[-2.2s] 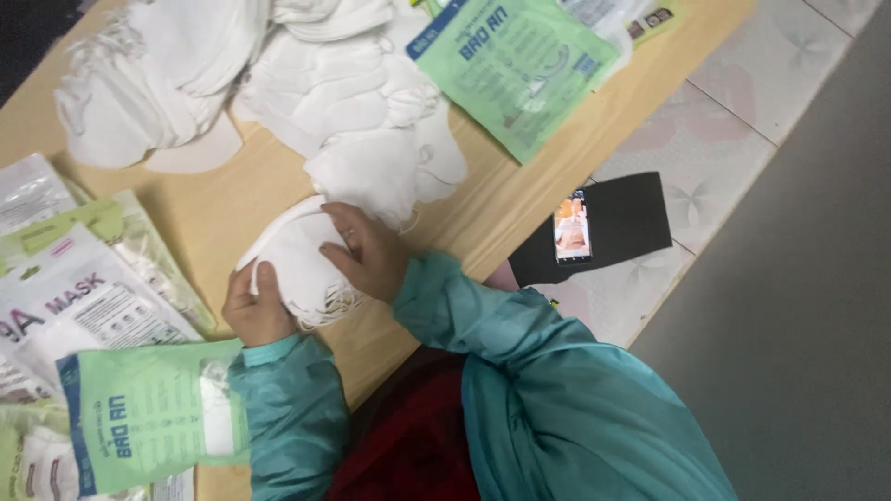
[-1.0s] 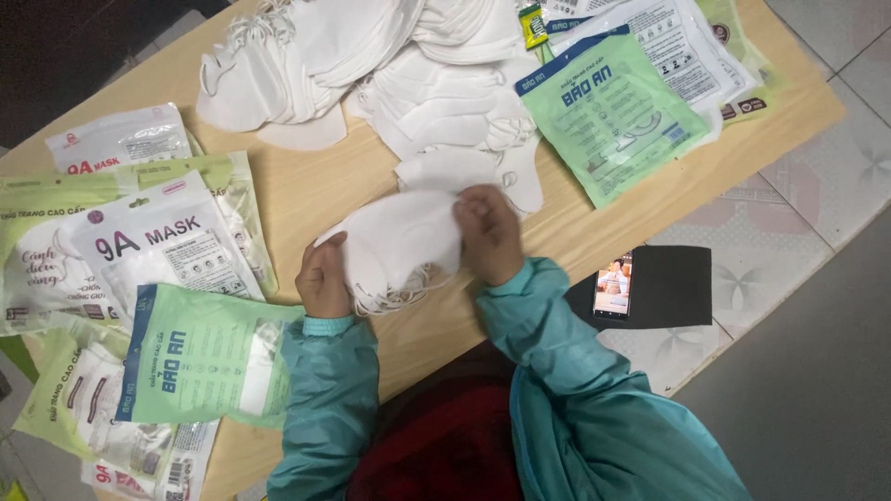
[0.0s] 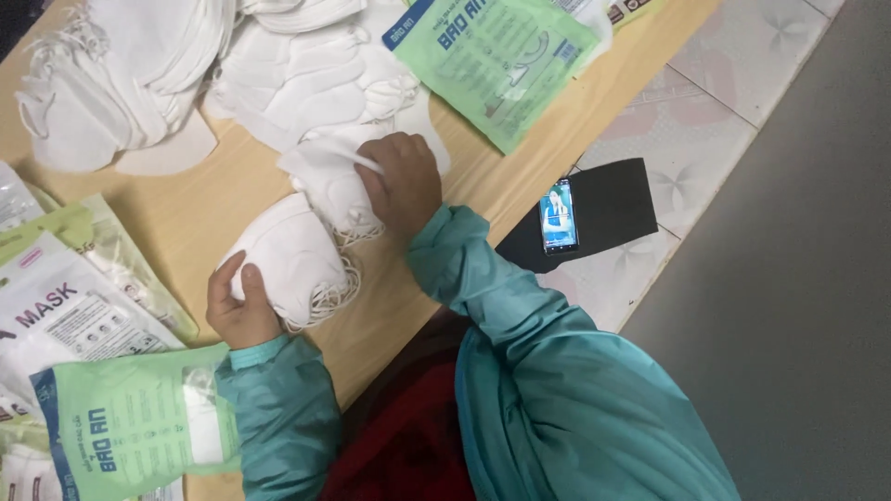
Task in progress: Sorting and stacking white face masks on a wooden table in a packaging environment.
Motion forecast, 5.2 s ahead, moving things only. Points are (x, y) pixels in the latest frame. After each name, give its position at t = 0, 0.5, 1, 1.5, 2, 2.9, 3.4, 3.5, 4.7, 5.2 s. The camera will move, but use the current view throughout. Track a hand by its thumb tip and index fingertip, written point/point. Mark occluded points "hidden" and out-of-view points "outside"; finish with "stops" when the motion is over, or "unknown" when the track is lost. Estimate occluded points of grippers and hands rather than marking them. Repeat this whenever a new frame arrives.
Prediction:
white face mask: (334, 174) (292, 236) (293, 268) hidden hidden hidden hidden hidden hidden hidden
white face mask: hidden hidden (336, 168) (335, 187) (284, 269) hidden hidden hidden hidden hidden
white face mask: hidden hidden hidden hidden (340, 168) (335, 177) (296, 242) (279, 266) hidden hidden
white face mask: hidden hidden hidden hidden hidden hidden hidden hidden (322, 182) (280, 268)
left hand: (249, 267)/(241, 258) (223, 277)/(250, 267) (246, 279)/(253, 271) (235, 276)/(247, 277) (197, 294)/(227, 256) (253, 271)/(250, 259) (228, 280)/(249, 260) (214, 292)/(248, 264) (245, 276)/(241, 263) (199, 297)/(231, 258)
right hand: (359, 166)/(360, 151) (322, 204)/(325, 171) (315, 235)/(315, 222) (344, 196)/(341, 182) (285, 243)/(275, 221) (350, 163)/(347, 140) (319, 203)/(326, 193) (301, 232)/(309, 219) (371, 137)/(376, 130) (317, 211)/(316, 206)

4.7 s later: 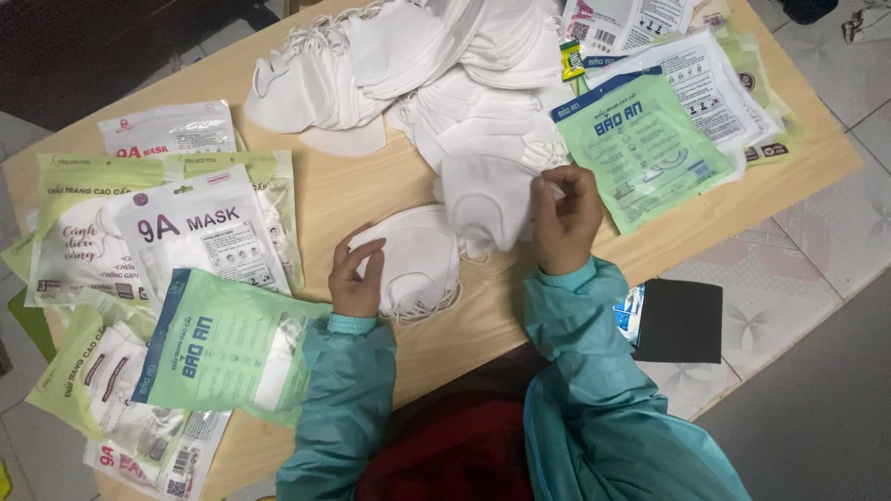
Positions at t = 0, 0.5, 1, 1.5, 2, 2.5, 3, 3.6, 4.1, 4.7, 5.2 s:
stack of white face masks: (415, 260) (409, 265) (399, 272) (412, 263) (411, 262) (408, 264) (411, 261) (407, 272) (412, 261) (413, 261) (402, 258)
white face mask: (487, 199) (409, 256) hidden hidden hidden hidden hidden hidden hidden hidden hidden
white face mask: hidden (477, 193) (448, 223) (414, 255) hidden hidden hidden hidden hidden hidden hidden
white face mask: hidden hidden hidden hidden (480, 197) (404, 255) hidden hidden hidden hidden hidden
white face mask: hidden hidden hidden hidden hidden (473, 197) (469, 202) (440, 233) (414, 252) hidden hidden
white face mask: hidden hidden hidden hidden hidden hidden hidden hidden hidden (483, 186) (406, 252)
left hand: (380, 252)/(383, 240) (349, 253)/(377, 233) (364, 249)/(375, 240) (375, 249)/(376, 240) (375, 251)/(379, 240) (378, 251)/(378, 240) (378, 250)/(375, 239) (381, 254)/(378, 241) (379, 254)/(378, 239) (379, 254)/(377, 244) (373, 267)/(363, 261)
right hand: (543, 178)/(550, 175) (453, 222)/(454, 218) (496, 199)/(502, 196) (467, 206)/(474, 194) (521, 183)/(525, 176) (439, 236)/(440, 227) (492, 206)/(496, 196) (460, 224)/(468, 203) (473, 206)/(479, 189) (509, 192)/(518, 182) (427, 250)/(431, 210)

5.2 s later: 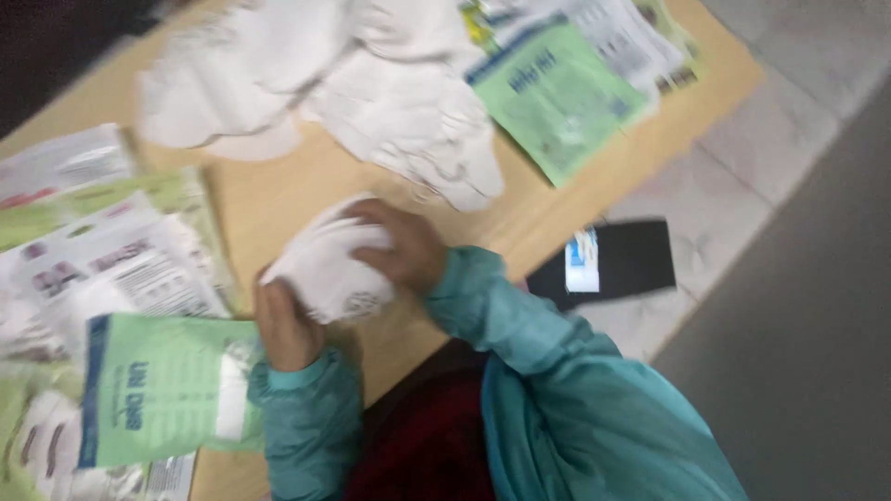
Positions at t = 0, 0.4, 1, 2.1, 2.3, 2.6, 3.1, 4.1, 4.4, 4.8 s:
stack of white face masks: (331, 264) (243, 301) (258, 247) (246, 253) (247, 259) (247, 262) (251, 259) (258, 266) stops
small pile of white face masks: hidden (352, 242) (292, 170) (239, 202) stops
left hand: (305, 280)/(293, 276) (204, 316)/(126, 341) (219, 260)/(205, 250) (199, 258)/(192, 240) (201, 259)/(195, 242) (203, 260)/(199, 245) (205, 257)/(199, 242) (219, 261)/(206, 251) stops
right hand: (352, 251)/(347, 209) (343, 321)/(320, 260) (299, 219)/(276, 178) (302, 161)/(306, 162) (305, 174)/(304, 148) (312, 174)/(312, 169) (306, 165)/(317, 157) (324, 179)/(333, 132) (325, 171)/(328, 159) (326, 181)/(332, 138)

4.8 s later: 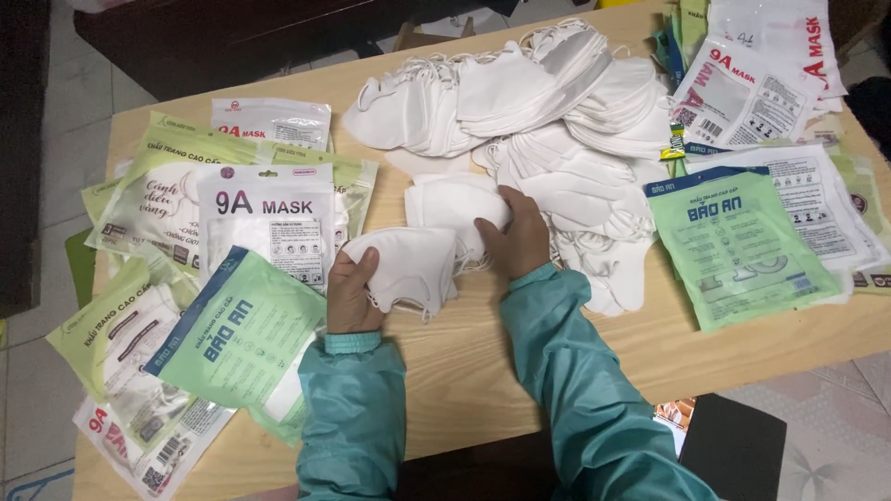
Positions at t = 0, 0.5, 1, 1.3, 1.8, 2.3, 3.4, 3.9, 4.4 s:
white face mask: (457, 205) (433, 226) hidden hidden hidden hidden hidden hidden hidden
white face mask: hidden hidden (450, 207) (452, 206) (444, 214) (426, 243) hidden hidden hidden
white face mask: hidden hidden hidden hidden hidden hidden (443, 210) (411, 256) hidden
left hand: (377, 247)/(370, 236) (380, 249)/(372, 219) (374, 250)/(366, 239) (376, 249)/(367, 229) (381, 253)/(374, 245) (386, 252)/(377, 234) (372, 248)/(367, 236) (375, 247)/(369, 231) (357, 242)/(356, 236)
right hand: (481, 222)/(502, 189) (468, 226)/(474, 217) (481, 208)/(492, 195) (476, 222)/(490, 203) (474, 222)/(484, 210) (449, 250)/(446, 237) (477, 209)/(477, 202) (447, 246)/(439, 236) (486, 224)/(494, 210)

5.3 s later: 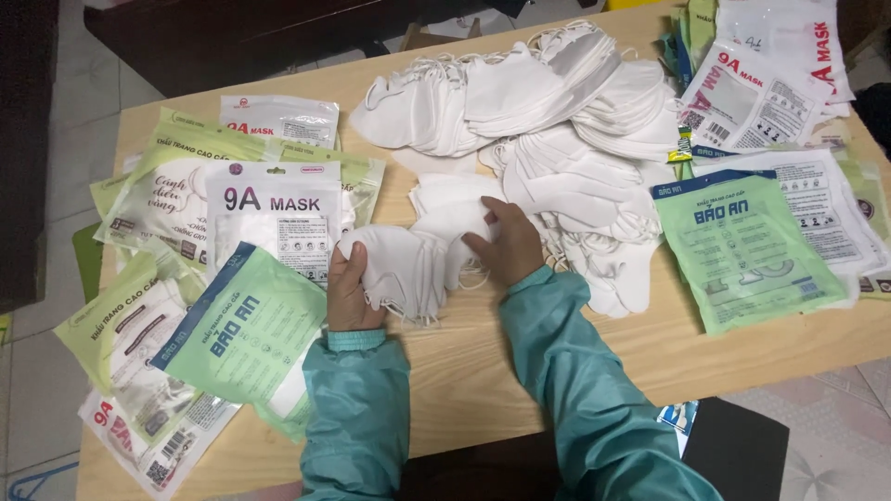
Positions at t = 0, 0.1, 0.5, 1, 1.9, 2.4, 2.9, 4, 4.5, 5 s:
white face mask: (452, 225) (452, 223) (418, 247) (416, 257) hidden hidden hidden hidden hidden hidden
white face mask: hidden hidden hidden hidden (456, 221) (421, 258) hidden hidden hidden hidden
white face mask: hidden hidden hidden hidden hidden hidden (459, 206) (458, 204) (431, 230) (414, 255)
right hand: (469, 237)/(485, 200) (473, 238)/(480, 210) (458, 238)/(457, 231) (461, 254)/(454, 245) (488, 221)/(496, 217) (460, 246)/(454, 236) (483, 223)/(499, 196) (485, 223)/(496, 203) (459, 230)/(464, 208) (443, 257)/(435, 247)

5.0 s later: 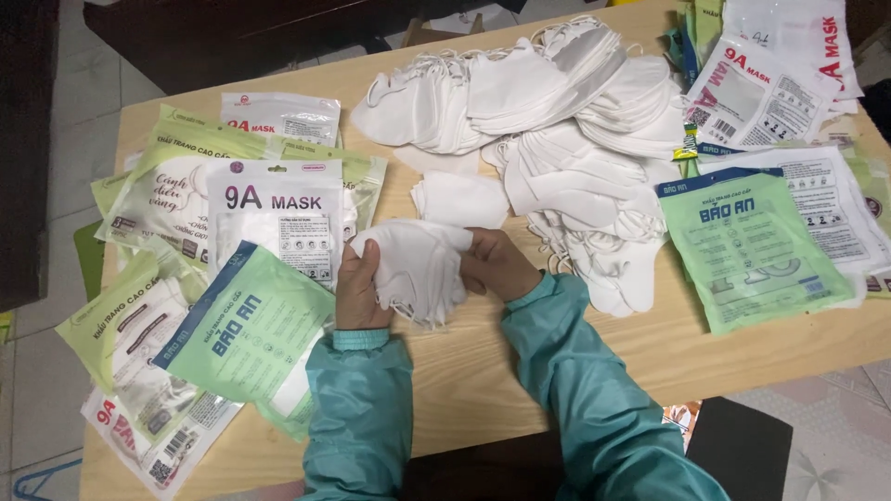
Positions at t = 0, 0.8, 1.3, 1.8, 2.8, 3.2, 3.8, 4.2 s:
white face mask: hidden (458, 204) (421, 250) hidden hidden hidden hidden hidden
white face mask: hidden hidden hidden hidden (452, 203) (440, 212) (411, 253) hidden
left hand: (372, 240)/(373, 232) (351, 241)/(358, 222) (358, 239)/(363, 225) (368, 240)/(375, 230) (356, 243)/(363, 221) stops
right hand: (447, 257)/(438, 247) (493, 214)/(496, 206) (462, 247)/(465, 234) (474, 220)/(464, 208) (471, 225)/(479, 222) (470, 226)/(476, 226) (442, 249)/(449, 249) (477, 213)/(476, 205)

